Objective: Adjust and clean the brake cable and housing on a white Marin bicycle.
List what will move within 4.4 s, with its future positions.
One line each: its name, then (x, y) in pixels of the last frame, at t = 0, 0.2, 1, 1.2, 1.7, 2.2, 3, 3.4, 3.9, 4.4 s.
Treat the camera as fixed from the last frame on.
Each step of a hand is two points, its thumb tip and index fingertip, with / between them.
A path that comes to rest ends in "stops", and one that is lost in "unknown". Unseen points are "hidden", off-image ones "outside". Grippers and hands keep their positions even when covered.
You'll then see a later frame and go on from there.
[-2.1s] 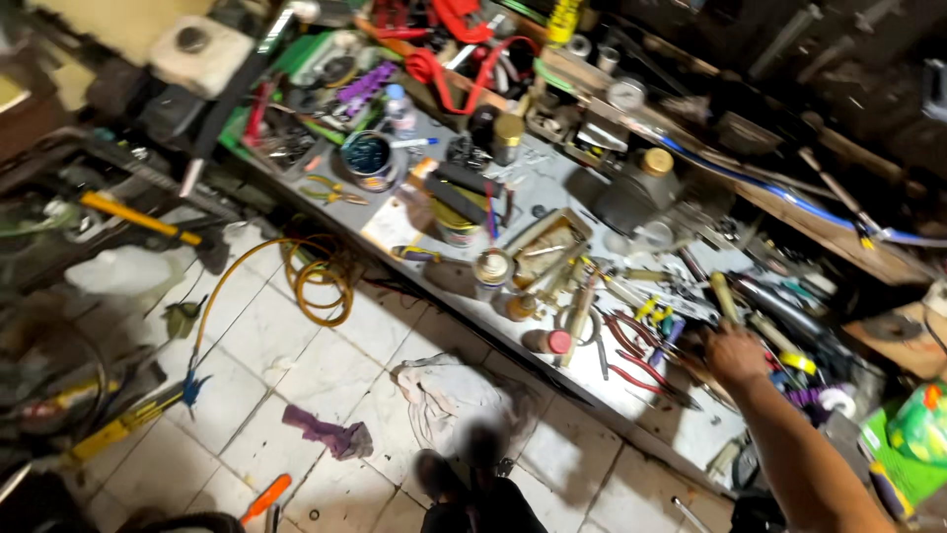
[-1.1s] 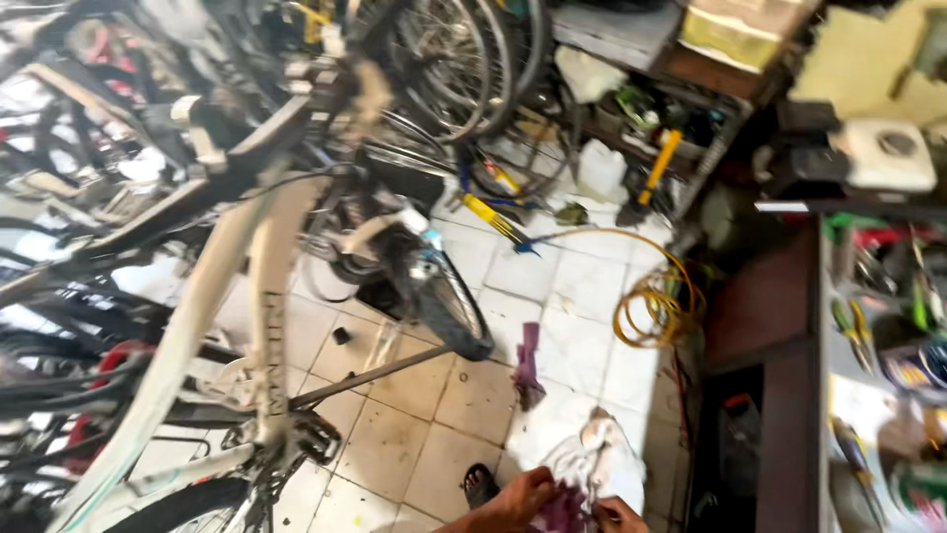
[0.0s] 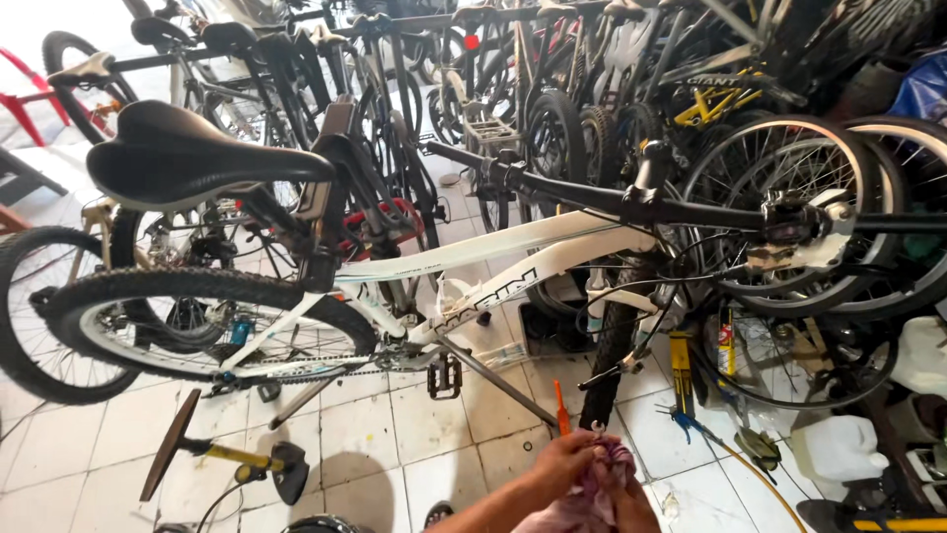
purple cleaning rag: (592, 486) (587, 493) (515, 486) (517, 473) (543, 437) (612, 432) (582, 441) (574, 447) (580, 429) (583, 437)
small silver wrench: hidden hidden (557, 412) (594, 444) (627, 412) (658, 382) (653, 396) (639, 387) stops
silver and black brake lever with cable: (627, 364) (627, 364) (627, 364) (627, 364) (624, 380) (642, 392) (626, 402) (618, 398) (622, 387) (625, 393)
left hand: (595, 447)/(610, 440) (596, 435)/(608, 444) (534, 446)/(528, 452) (544, 486)/(536, 491) (580, 396)/(577, 389) (654, 398)/(649, 396) (638, 401)/(637, 402) (629, 405)/(630, 403) (638, 396)/(637, 400) (637, 406)/(637, 407)
right hand: (590, 464)/(600, 460) (587, 462)/(583, 459) (540, 424)/(533, 412) (612, 421)/(583, 429) (633, 356)/(635, 358) (658, 384)/(649, 376) (652, 405)/(644, 393) (650, 394)/(639, 378) (642, 382)/(636, 370) (637, 387)/(635, 381)

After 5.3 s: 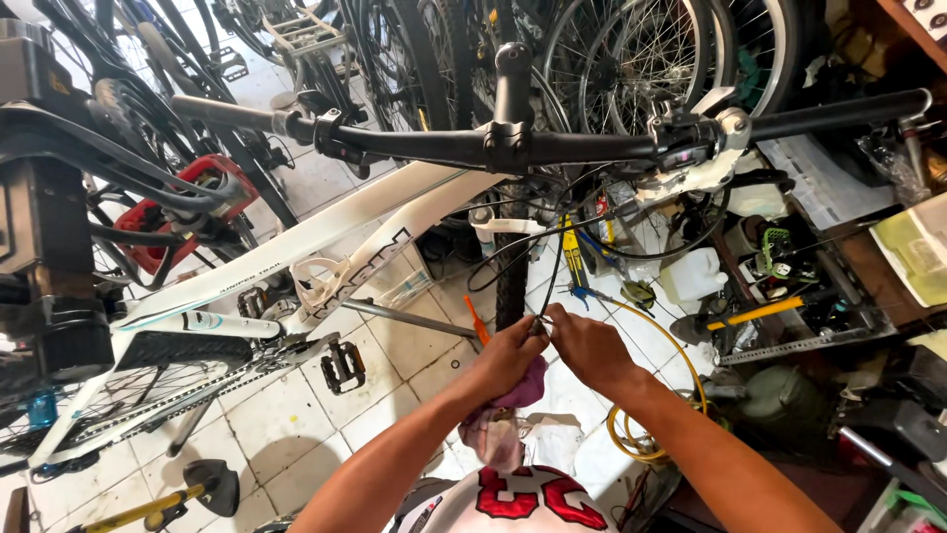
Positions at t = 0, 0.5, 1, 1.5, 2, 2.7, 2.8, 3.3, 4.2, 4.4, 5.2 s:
purple cleaning rag: (507, 403) (504, 402) (502, 399) (505, 405) (511, 413) (519, 449) (524, 451) (417, 453) (472, 457) (468, 467) (427, 462)
silver and black brake lever with cable: (536, 327) (535, 332) (536, 330) (537, 337) (536, 356) (550, 373) (532, 375) (495, 361) (510, 346) (508, 348) (503, 355)
left hand: (544, 338)/(544, 340) (543, 343)/(550, 343) (547, 346)/(549, 348) (548, 354)/(556, 345) (536, 348)/(536, 343) (533, 423)/(540, 410) (527, 417)/(531, 419) (479, 398)/(438, 367) (538, 381)/(466, 359) (534, 384)/(453, 357) (528, 390)/(448, 367)
right hand: (557, 327)/(555, 313) (546, 323)/(531, 313) (543, 331)/(526, 311) (557, 316)/(548, 303) (548, 374)/(545, 372) (549, 372)/(530, 380) (529, 366)/(522, 375) (491, 335)/(480, 355) (503, 318)/(479, 327) (501, 319)/(478, 324) (492, 326)/(469, 337)

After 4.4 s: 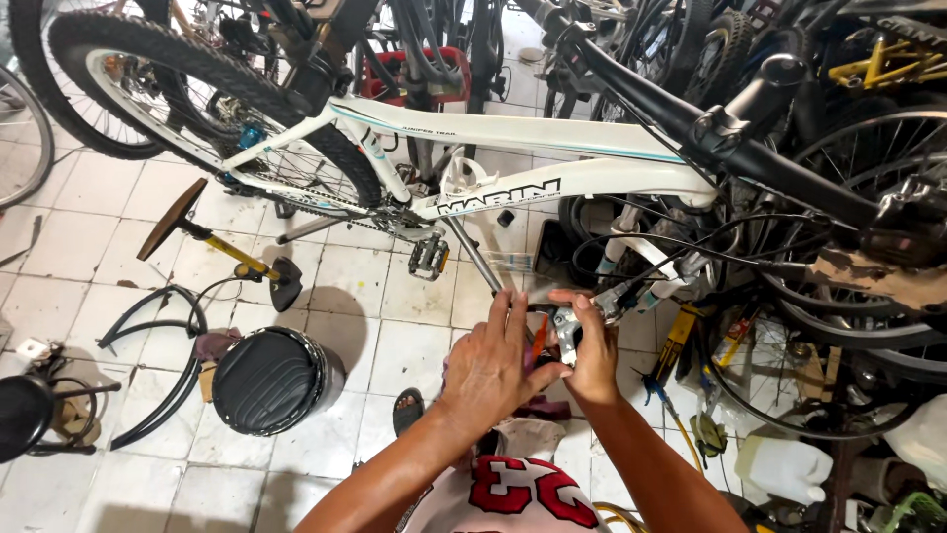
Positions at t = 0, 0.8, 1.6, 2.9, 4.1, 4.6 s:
purple cleaning rag: (466, 382) (441, 351) (441, 366) (414, 404) (260, 227) (460, 315)
silver and black brake lever with cable: (568, 329) (560, 328) (559, 327) (549, 339) (549, 297) (532, 283)
left hand: (566, 371)/(521, 294) (558, 370)/(512, 298) (557, 374)/(508, 309) (396, 358)/(392, 365) (362, 252)/(348, 260) (493, 278)/(492, 238)
right hand: (580, 304)/(558, 296) (570, 300)/(544, 295) (575, 298)/(546, 296) (556, 318)/(525, 304) (556, 286)/(548, 273) (548, 269)/(528, 254)

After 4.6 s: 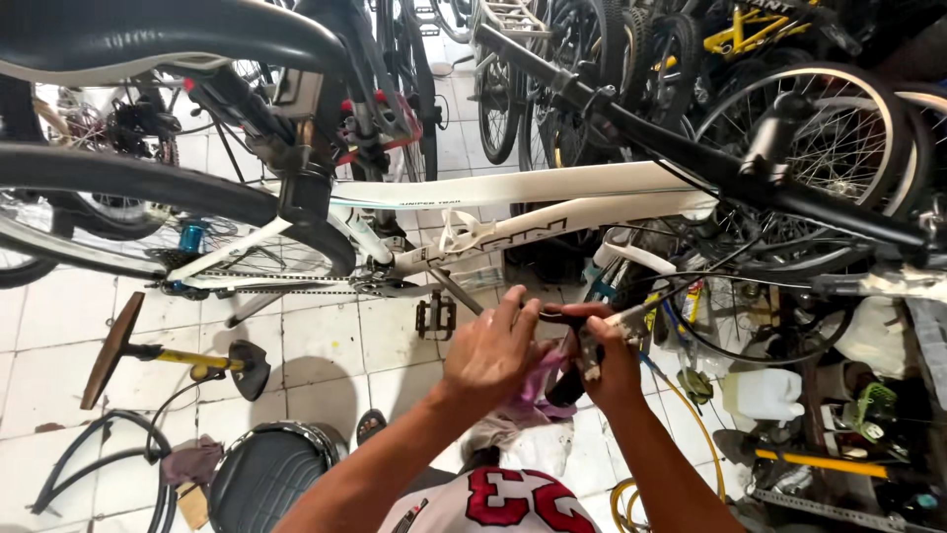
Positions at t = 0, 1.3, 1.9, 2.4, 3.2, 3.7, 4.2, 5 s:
purple cleaning rag: (530, 392) (472, 361) (560, 427) (570, 416) (686, 496) (724, 506) (655, 489) (650, 472)
silver and black brake lever with cable: (586, 338) (592, 329) (584, 350) (627, 391) (739, 461) (783, 467) (754, 475) (732, 443)
left hand: (550, 345)/(536, 304) (572, 364)/(551, 355) (589, 367)/(592, 358) (618, 387)/(634, 366) (786, 435)/(736, 415) (793, 459)/(804, 453) (743, 469)/(701, 458) (750, 452)/(733, 454)
right hand: (594, 318)/(564, 305) (595, 313)/(573, 286) (597, 344)/(567, 335) (649, 385)/(619, 384) (692, 483)/(716, 479) (752, 494)/(771, 493) (734, 488)/(852, 516) (692, 478)/(795, 489)

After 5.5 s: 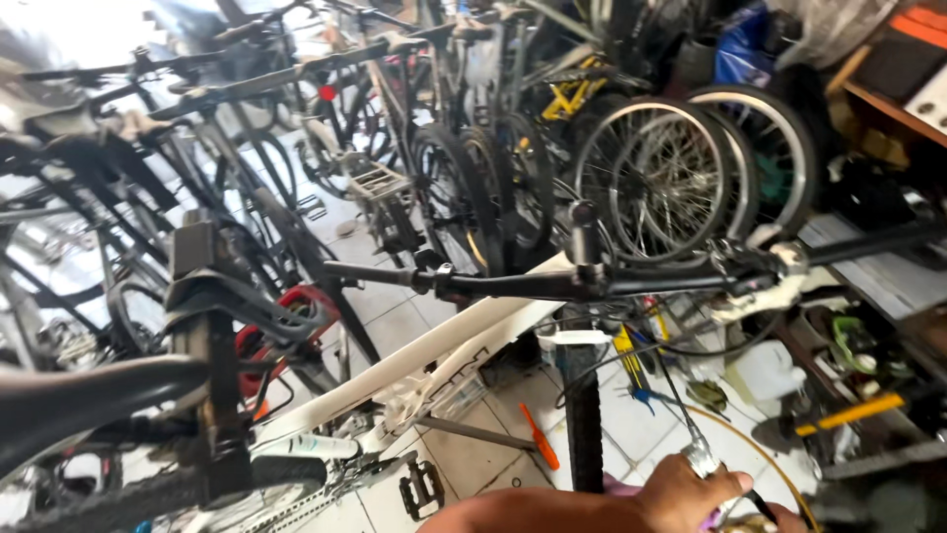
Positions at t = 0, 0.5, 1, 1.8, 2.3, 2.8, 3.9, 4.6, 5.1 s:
purple cleaning rag: (629, 493) (625, 487) outside outside outside outside outside outside outside
silver and black brake lever with cable: (718, 481) (711, 463) (717, 458) (722, 471) (752, 470) (746, 468) (749, 469) (742, 470) (740, 473)
left hand: (744, 474)/(725, 489) (731, 455)/(718, 470) (735, 458)/(721, 481) (715, 451)/(707, 493) (759, 455)/(740, 471) (748, 454)/(732, 469) (754, 450)/(739, 468) (743, 452)/(729, 470) (739, 460)/(726, 476)

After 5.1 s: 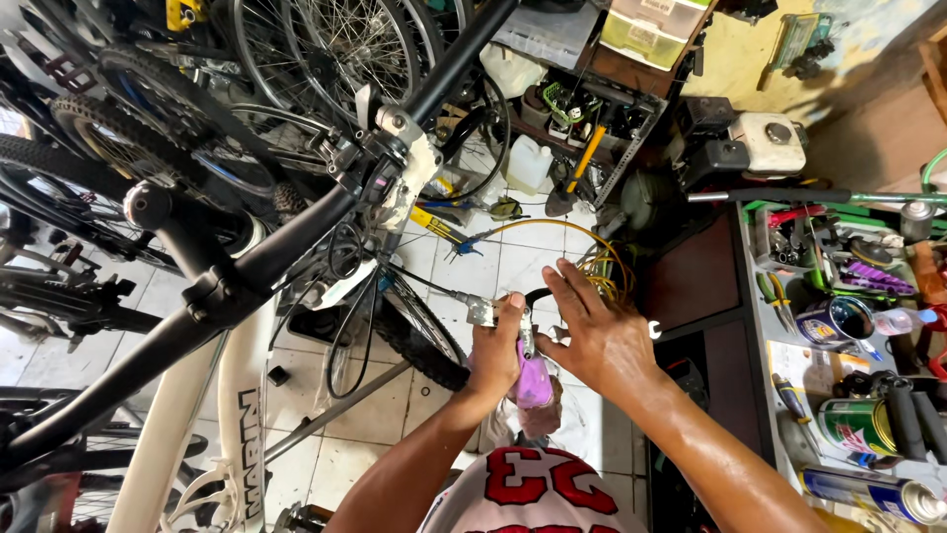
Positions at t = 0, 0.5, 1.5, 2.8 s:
purple cleaning rag: (533, 385) (511, 405) (497, 410) (498, 413)
small silver wrench: (651, 330) (587, 339) (587, 346) (595, 351)
silver and black brake lever with cable: (519, 315) (506, 339) (489, 339) (494, 340)
left hand: (516, 299)/(516, 318) (511, 320)/(514, 334) (494, 324)/(496, 354) (500, 321)/(492, 350)
right hand: (531, 332)/(547, 285) (560, 336)/(557, 313) (555, 352)/(557, 309) (563, 354)/(569, 299)

